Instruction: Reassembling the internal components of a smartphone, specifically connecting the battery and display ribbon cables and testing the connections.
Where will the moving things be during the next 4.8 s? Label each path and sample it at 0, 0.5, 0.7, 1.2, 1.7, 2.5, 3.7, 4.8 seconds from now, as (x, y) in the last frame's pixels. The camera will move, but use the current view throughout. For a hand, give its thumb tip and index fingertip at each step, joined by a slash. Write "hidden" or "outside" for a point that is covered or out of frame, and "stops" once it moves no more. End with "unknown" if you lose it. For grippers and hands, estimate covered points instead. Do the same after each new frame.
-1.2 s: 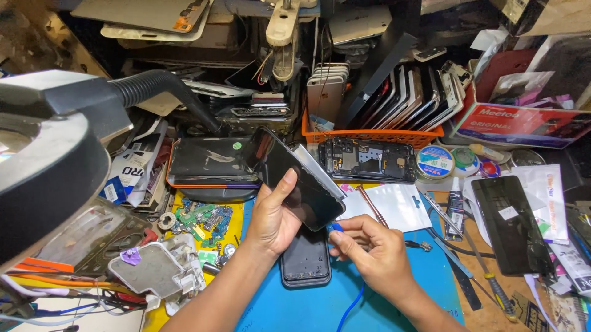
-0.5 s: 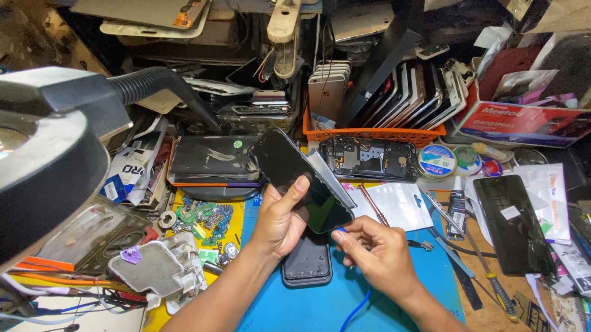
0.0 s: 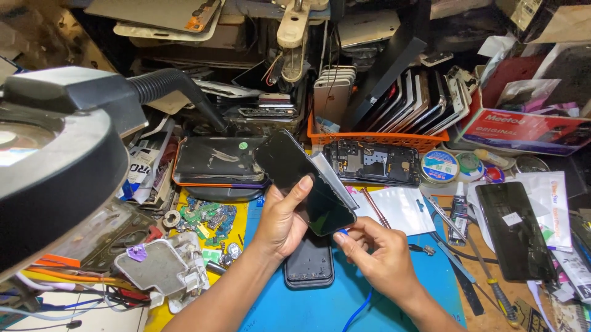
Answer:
black smartphone with loose screen and battery: (306, 183) (308, 183) (308, 183) (308, 183) (308, 184) (307, 183) (308, 184) (347, 191)
left hand: (309, 180)/(312, 161) (310, 181)/(312, 162) (311, 181)/(313, 163) (311, 181)/(313, 163) (311, 181)/(314, 162) (311, 181)/(312, 161) (312, 181)/(313, 162) (337, 199)/(334, 169)
right hand: (337, 238)/(344, 243) (338, 239)/(344, 244) (338, 238)/(343, 243) (338, 239)/(344, 245) (337, 239)/(346, 247) (337, 239)/(345, 246) (338, 240)/(344, 241) (358, 225)/(364, 210)

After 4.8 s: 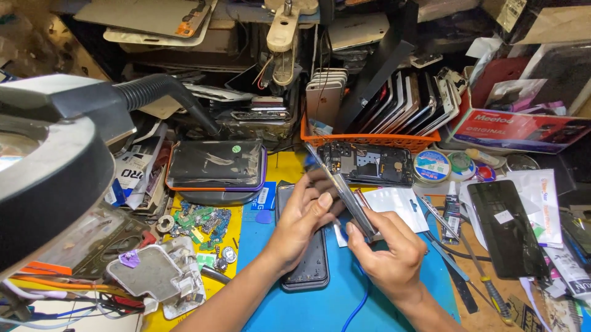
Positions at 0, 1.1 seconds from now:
black smartphone with loose screen and battery: (340, 192) (349, 239)
left hand: (330, 201)/(327, 170) (349, 255)/(356, 252)

